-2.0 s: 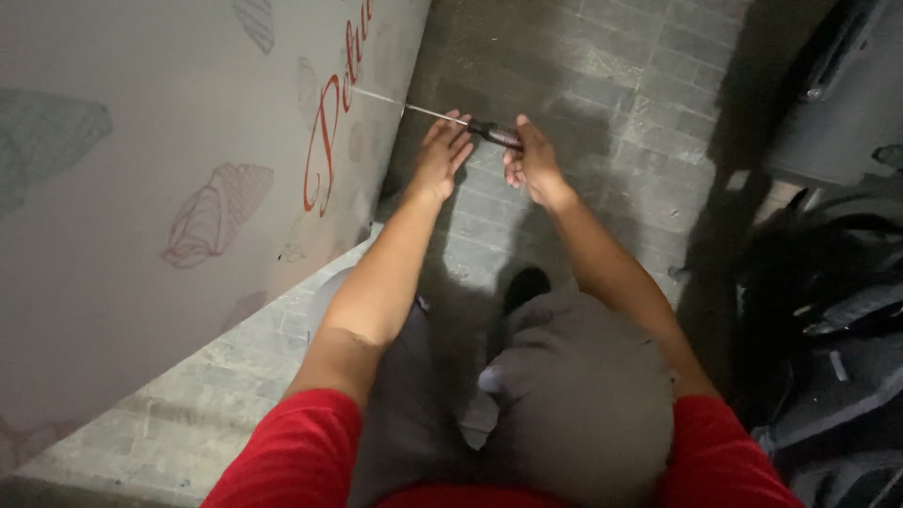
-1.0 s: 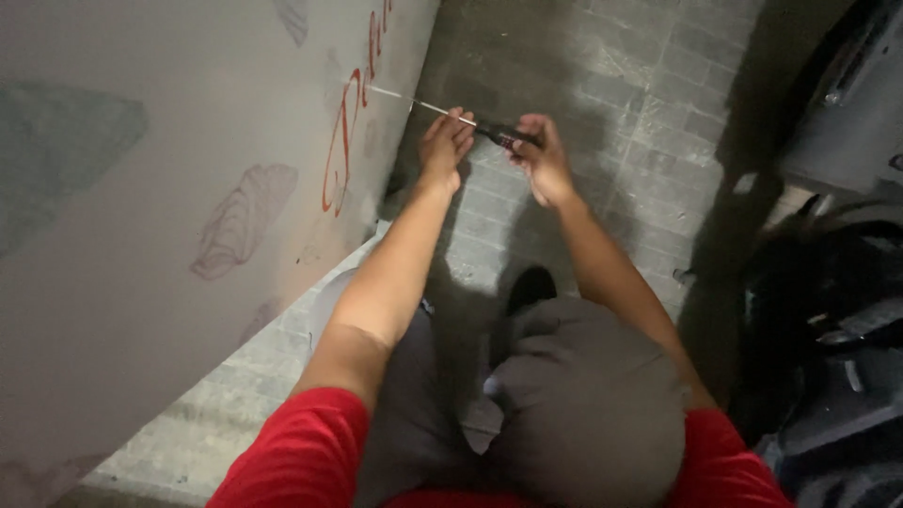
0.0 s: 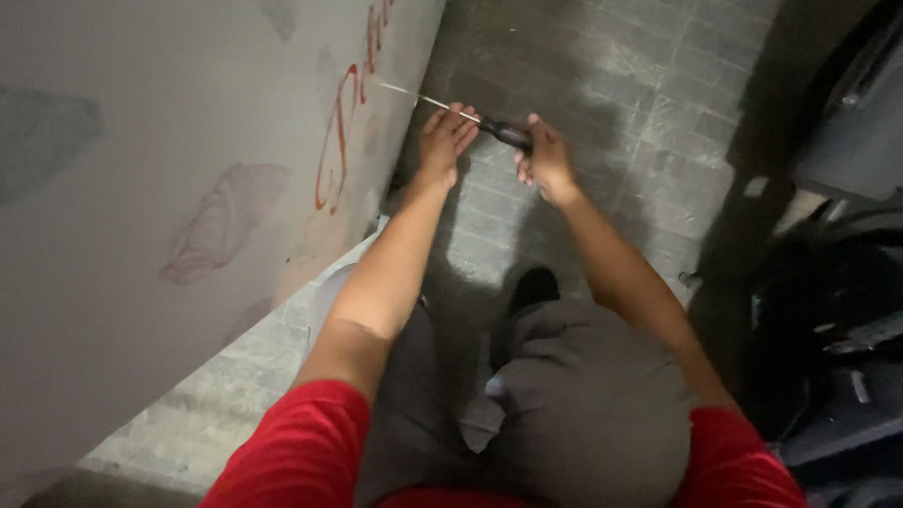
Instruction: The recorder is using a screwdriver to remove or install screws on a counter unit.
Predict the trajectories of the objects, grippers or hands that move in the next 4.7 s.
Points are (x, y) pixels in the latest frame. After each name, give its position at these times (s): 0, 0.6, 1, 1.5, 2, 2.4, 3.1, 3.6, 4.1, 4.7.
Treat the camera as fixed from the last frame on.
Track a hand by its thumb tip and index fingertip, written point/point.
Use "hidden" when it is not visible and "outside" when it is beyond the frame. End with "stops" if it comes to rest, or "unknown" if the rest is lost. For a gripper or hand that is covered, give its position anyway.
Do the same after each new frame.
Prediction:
screwdriver with black and red handle: (483, 123) (478, 118) (475, 120) (472, 126) (473, 126) (471, 129) (471, 133) (464, 131) (460, 133) (454, 148)
small metal screw: (419, 96) (412, 100) (410, 103) (409, 102) (409, 103) (405, 109) (407, 112) (399, 112) (396, 115) (393, 125)
left hand: (452, 109)/(455, 106) (445, 109)/(446, 107) (443, 109)/(446, 106) (439, 113)/(445, 110) (435, 113)/(439, 112) (434, 116)/(437, 115) (430, 116)/(433, 117) (419, 115)/(422, 113) (414, 120)/(417, 118) (405, 129)/(409, 131)
right hand: (537, 117)/(524, 129) (520, 128)/(522, 113) (519, 127)/(520, 117) (522, 123)/(513, 132) (528, 125)/(511, 144) (520, 136)/(517, 130) (523, 118)/(526, 160) (519, 118)/(514, 148) (499, 131)/(499, 135) (494, 145)/(494, 168)

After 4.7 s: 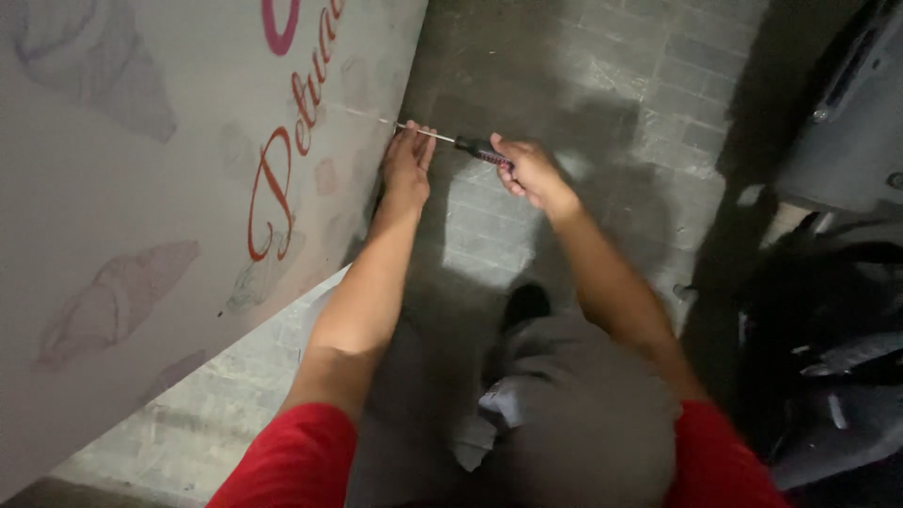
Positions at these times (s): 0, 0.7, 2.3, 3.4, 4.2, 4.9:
screwdriver with black and red handle: (459, 143) (551, 333) (715, 252) outside hidden outside
left hand: (409, 127)/(414, 128) (558, 403)/(549, 366) unknown
right hand: (498, 138)/(500, 162) (530, 350)/(541, 337) (701, 259)/(690, 268) outside unknown

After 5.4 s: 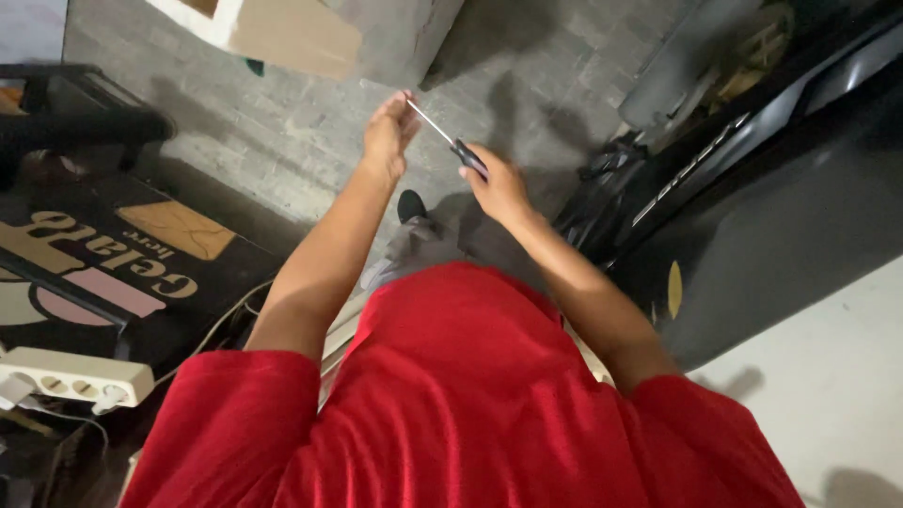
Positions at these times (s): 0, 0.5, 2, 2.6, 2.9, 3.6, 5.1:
screwdriver with black and red handle: (453, 144) (409, 89) (399, 95) (404, 95) (402, 98) (408, 94) (414, 84)
small metal screw: (406, 97) (331, 43) hidden hidden hidden hidden hidden
left hand: (398, 101)/(407, 96) (324, 48)/(336, 26) (334, 54)/(340, 51) (345, 48)/(346, 44) (343, 51)/(348, 45) (354, 48)/(358, 42) (346, 62)/(348, 56)
right hand: (464, 173)/(465, 147) (441, 126)/(427, 81) (422, 131)/(409, 95) (425, 129)/(412, 96) (427, 131)/(413, 97) (431, 129)/(413, 98) (482, 69)/(456, 95)

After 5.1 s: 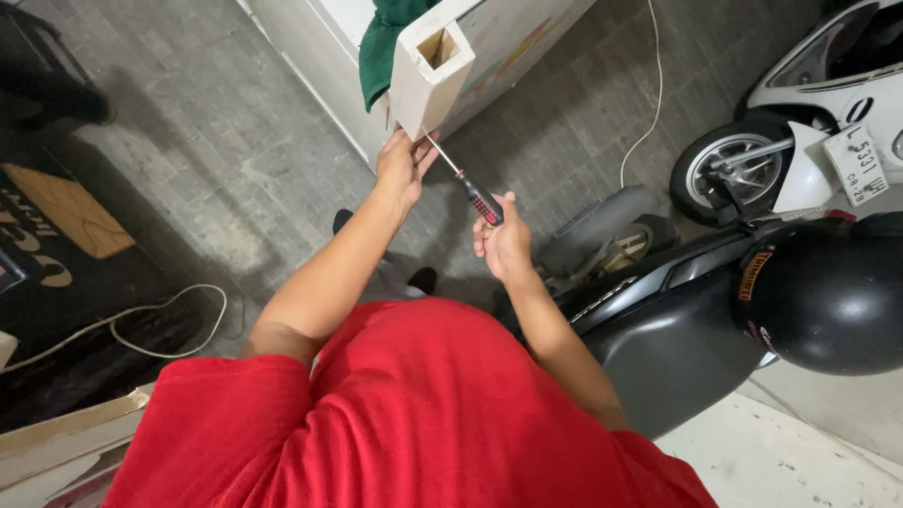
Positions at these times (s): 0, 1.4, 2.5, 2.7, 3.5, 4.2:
left hand: (413, 128)/(416, 125) (426, 130)/(434, 128) (414, 129)/(423, 128) (414, 127)/(423, 128) (411, 127)/(419, 127) (407, 128)/(413, 126)
right hand: (516, 194)/(486, 200) (514, 197)/(478, 218) (477, 221)/(495, 200) (505, 203)/(474, 224) (487, 209)/(473, 216) (472, 213)/(472, 208)

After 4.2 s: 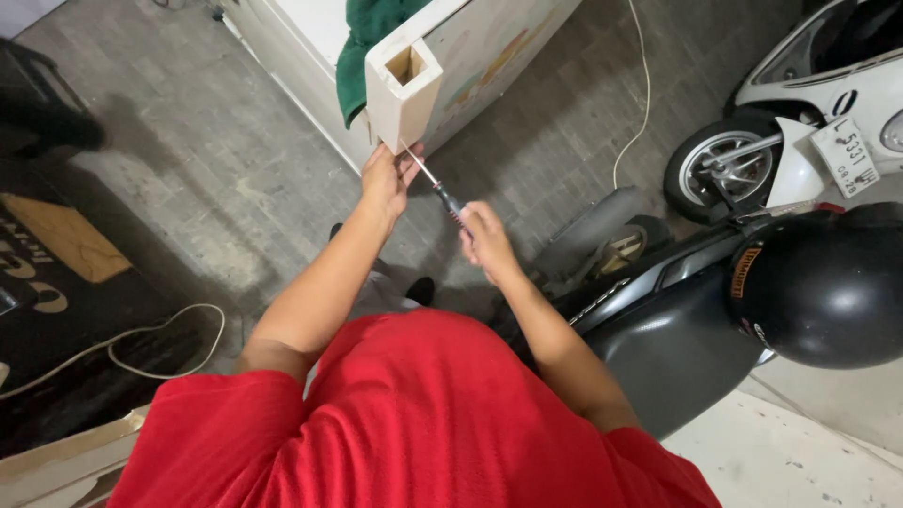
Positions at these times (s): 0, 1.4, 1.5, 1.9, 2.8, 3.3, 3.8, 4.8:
screwdriver with black and red handle: (437, 186) (435, 184) (434, 182) (440, 186) (548, 201) (573, 228) (573, 227) (567, 233)
left hand: (392, 136)/(398, 133) (387, 138)/(391, 135) (387, 136)/(391, 133) (395, 141)/(403, 139) outside outside outside outside
right hand: (460, 215)/(460, 210) (457, 202)/(451, 205) (447, 211)/(456, 195) (452, 218)/(456, 209) (558, 211)/(555, 226) (579, 224)/(568, 239) (580, 222)/(566, 233) (572, 229)/(561, 244)

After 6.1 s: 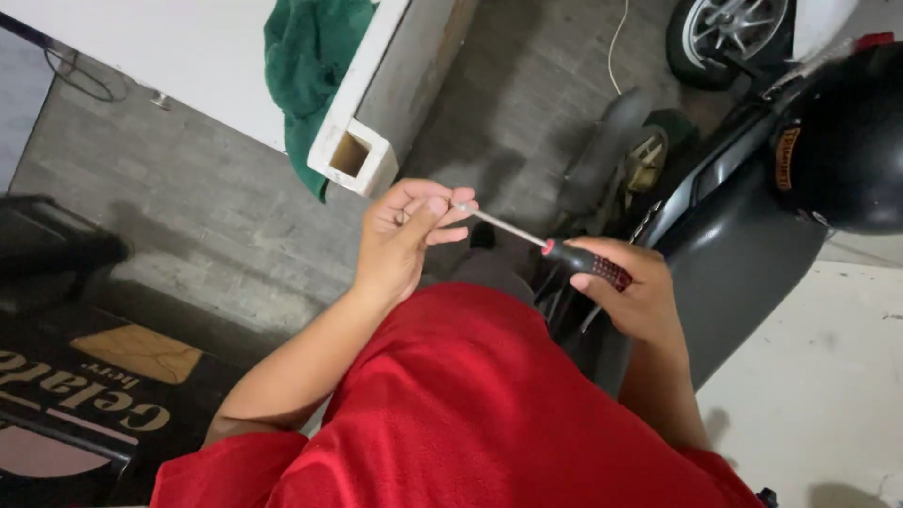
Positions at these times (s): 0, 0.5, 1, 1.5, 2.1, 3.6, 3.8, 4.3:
screwdriver with black and red handle: (547, 247) (546, 250) (574, 219) (548, 185) (446, 169) (456, 161) (456, 162) (449, 169)
small metal screw: (461, 207) (446, 210) (469, 191) (453, 156) (340, 124) (357, 117) stops
left hand: (440, 201)/(448, 192) (433, 207)/(438, 194) (459, 190)/(463, 179) (444, 155)/(439, 132) (346, 138)/(347, 116) (397, 135)/(408, 128) (398, 135)/(406, 128) (413, 146)/(431, 135)
right hand: (573, 283)/(575, 248) (573, 279)/(575, 246) (608, 248)/(603, 216) (588, 205)/(571, 194) (467, 206)/(471, 166) (529, 178)/(503, 177) (534, 170)/(503, 175) (537, 160)/(505, 227)

